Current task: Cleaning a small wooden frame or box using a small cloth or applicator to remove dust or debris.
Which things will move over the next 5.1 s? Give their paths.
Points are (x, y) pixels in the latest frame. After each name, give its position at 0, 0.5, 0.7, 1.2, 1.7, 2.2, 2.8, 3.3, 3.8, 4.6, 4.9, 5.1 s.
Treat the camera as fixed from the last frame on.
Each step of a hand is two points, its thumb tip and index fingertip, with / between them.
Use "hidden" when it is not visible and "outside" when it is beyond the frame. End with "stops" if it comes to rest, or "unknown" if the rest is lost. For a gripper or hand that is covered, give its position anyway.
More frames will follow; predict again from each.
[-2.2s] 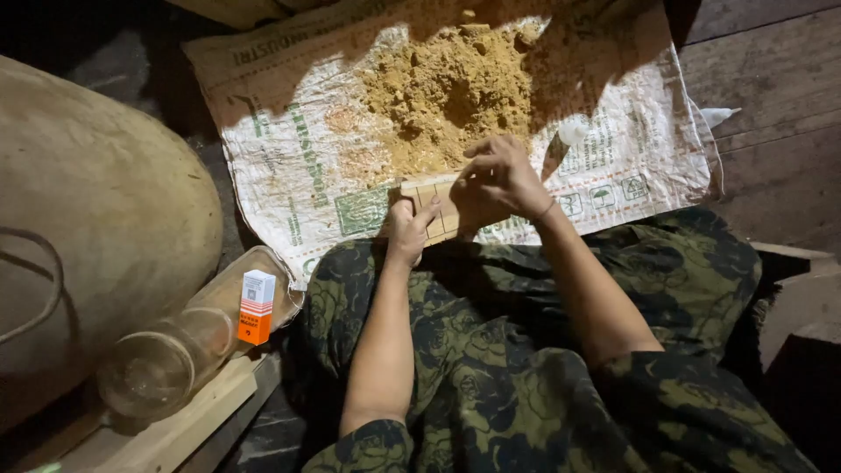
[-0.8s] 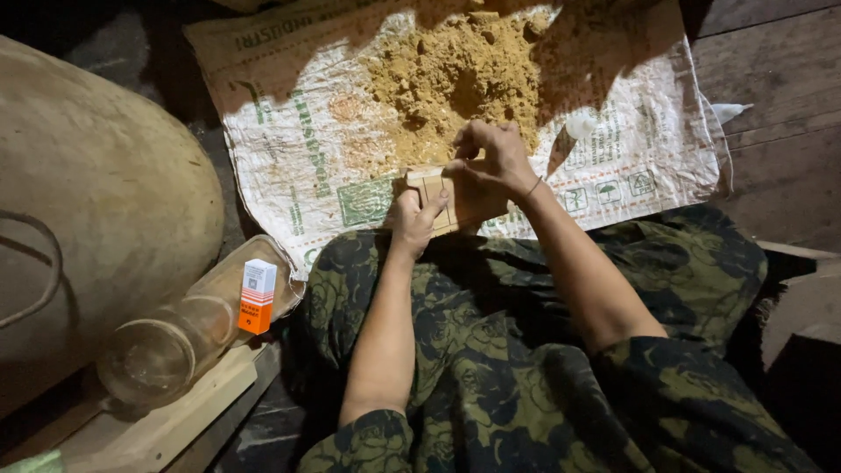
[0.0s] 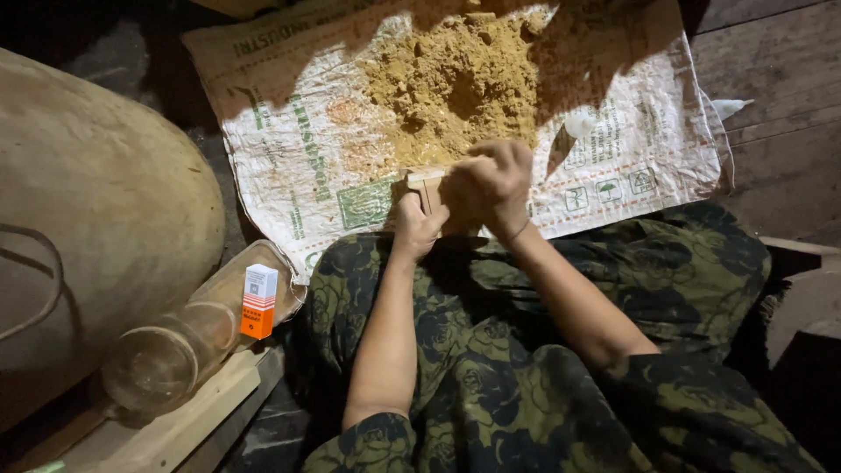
left hand: (443, 214)/(442, 204) (449, 210)/(440, 192) (455, 206)/(444, 188) (452, 209)/(444, 205) (453, 210)/(441, 203) (451, 211)/(444, 207) (447, 193)/(441, 180) (437, 225)/(436, 199) (453, 209)/(443, 201) (431, 219)/(437, 209) (430, 221)/(430, 216) (437, 221)/(428, 195)
right hand: (449, 166)/(457, 168) (436, 215)/(429, 182) (428, 213)/(423, 177) (455, 160)/(456, 157) (499, 122)/(499, 114) (461, 155)/(466, 157) (427, 214)/(415, 187) (431, 165)/(419, 142) (471, 114)/(471, 117) (426, 178)/(425, 172) (427, 173)/(429, 160) (418, 167)/(423, 157)

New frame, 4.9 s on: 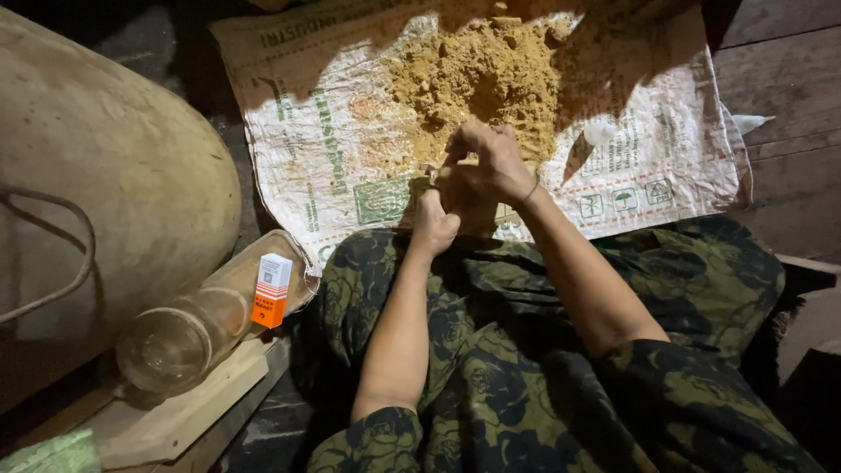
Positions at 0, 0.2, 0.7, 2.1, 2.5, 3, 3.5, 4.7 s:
left hand: (446, 218)/(447, 213) (453, 219)/(445, 193) (474, 207)/(463, 200) (475, 205)/(463, 197) (472, 207)/(458, 194) stops
right hand: (447, 170)/(450, 157) (439, 163)/(446, 152) (487, 136)/(489, 131) (491, 151)/(489, 142) (527, 135)/(523, 130) (518, 147)/(515, 133) (527, 133)/(532, 126) (534, 140)/(535, 136)

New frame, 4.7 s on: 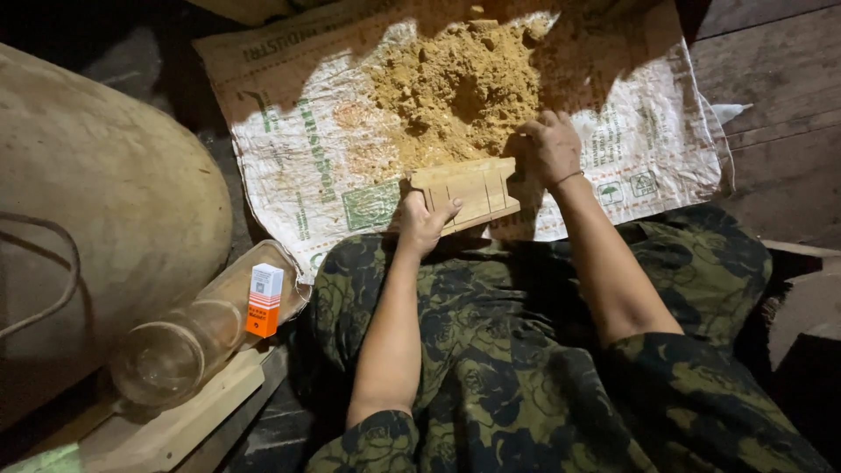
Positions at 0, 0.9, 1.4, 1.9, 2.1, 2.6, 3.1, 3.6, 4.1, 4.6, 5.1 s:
left hand: (455, 206)/(444, 193) (458, 205)/(442, 194) (454, 207)/(442, 198) (460, 205)/(445, 192) (456, 205)/(444, 193) (453, 206)/(441, 195) (438, 209)/(434, 213) (443, 212)/(438, 208) (457, 208)/(442, 188) (452, 204)/(440, 196) (452, 208)/(445, 201)
right hand: (517, 138)/(518, 133) (476, 163)/(484, 148) (518, 132)/(520, 132) (467, 161)/(472, 149) (469, 144)/(474, 133) (507, 123)/(506, 123) (448, 169)/(441, 164) (441, 175)/(438, 162) (466, 125)/(465, 127) (496, 135)/(498, 134) (453, 173)/(456, 156)

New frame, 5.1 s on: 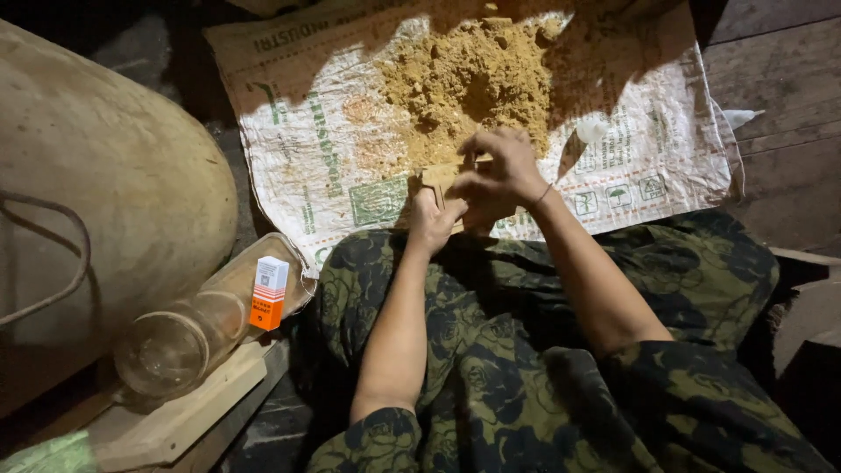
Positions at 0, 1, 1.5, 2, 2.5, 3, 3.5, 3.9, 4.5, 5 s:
small white glue bottle: (591, 129) (591, 129) (591, 129) (591, 129) (591, 129) (591, 129) (591, 129) (603, 129) (480, 207) (467, 207)
left hand: (460, 209)/(452, 202) (453, 211)/(452, 204) (468, 211)/(461, 199) (468, 209)/(458, 199) (471, 209)/(462, 202) (447, 223)/(450, 207) (475, 210)/(463, 207) (464, 204)/(454, 198) (405, 194)/(432, 217) (407, 197)/(438, 218)
right hand: (462, 174)/(466, 157) (452, 172)/(453, 156) (496, 127)/(493, 122) (519, 151)/(514, 144) (478, 158)/(467, 144) (444, 161)/(437, 145) (585, 157)/(630, 137) (584, 126)/(603, 123) (475, 214)/(481, 198) (463, 210)/(470, 200)

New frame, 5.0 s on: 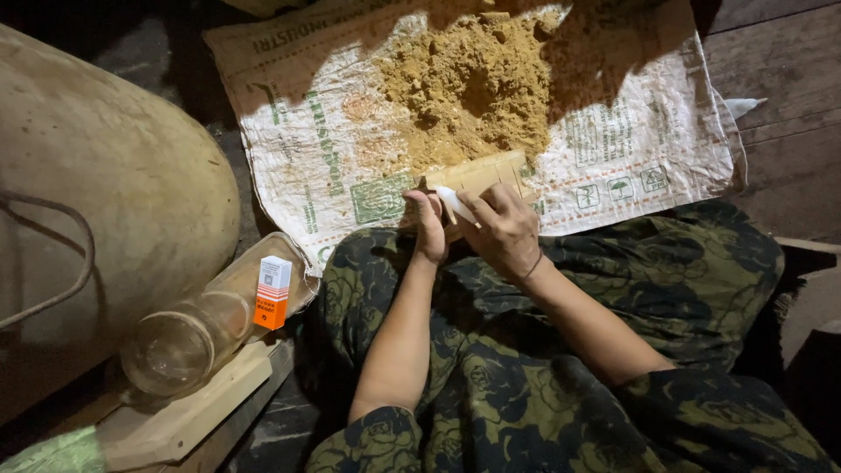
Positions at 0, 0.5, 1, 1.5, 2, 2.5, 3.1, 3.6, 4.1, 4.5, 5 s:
small white glue bottle: (459, 205) (453, 204) (450, 204) (451, 205) (454, 202) (464, 199) (476, 195) (485, 193) (495, 189) (502, 186) (513, 183)
left hand: (403, 195)/(435, 216) (408, 197)/(431, 187) (411, 196)/(430, 182) (411, 187)/(432, 174) (412, 187)/(447, 180) (427, 194)/(444, 176) (417, 198)/(428, 175) (422, 192)/(429, 170) (414, 194)/(432, 168) (418, 196)/(434, 173) (414, 198)/(432, 177)
right hand: (458, 207)/(463, 198) (454, 208)/(459, 199) (452, 208)/(458, 200) (454, 209)/(458, 201) (462, 205)/(460, 200) (465, 206)/(471, 196) (480, 197)/(480, 192) (491, 196)/(488, 190) (503, 195)/(500, 187) (509, 192)/(507, 182) (516, 188)/(515, 178)

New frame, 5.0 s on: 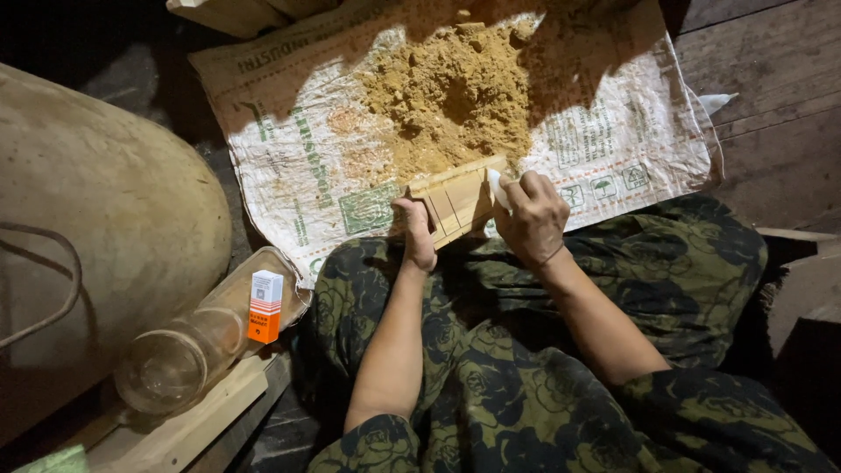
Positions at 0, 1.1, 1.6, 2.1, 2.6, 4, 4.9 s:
small wooden box: (461, 200) (464, 200) (456, 199) (468, 194) (450, 191) (427, 161) (434, 170)
small white glue bottle: (499, 188) (534, 170) (562, 137) (564, 130) stops
left hand: (405, 207)/(422, 185) (396, 199)/(425, 221) (399, 204)/(418, 226) (384, 221)/(420, 220) (409, 198)/(415, 187) (396, 167)/(398, 183) (404, 174)/(405, 189)
right hand: (503, 192)/(501, 183) (532, 179)/(536, 169) (567, 146)/(581, 128) (501, 181)/(505, 184) (489, 204)/(490, 193) (474, 171)/(479, 155) (481, 182)/(487, 164)

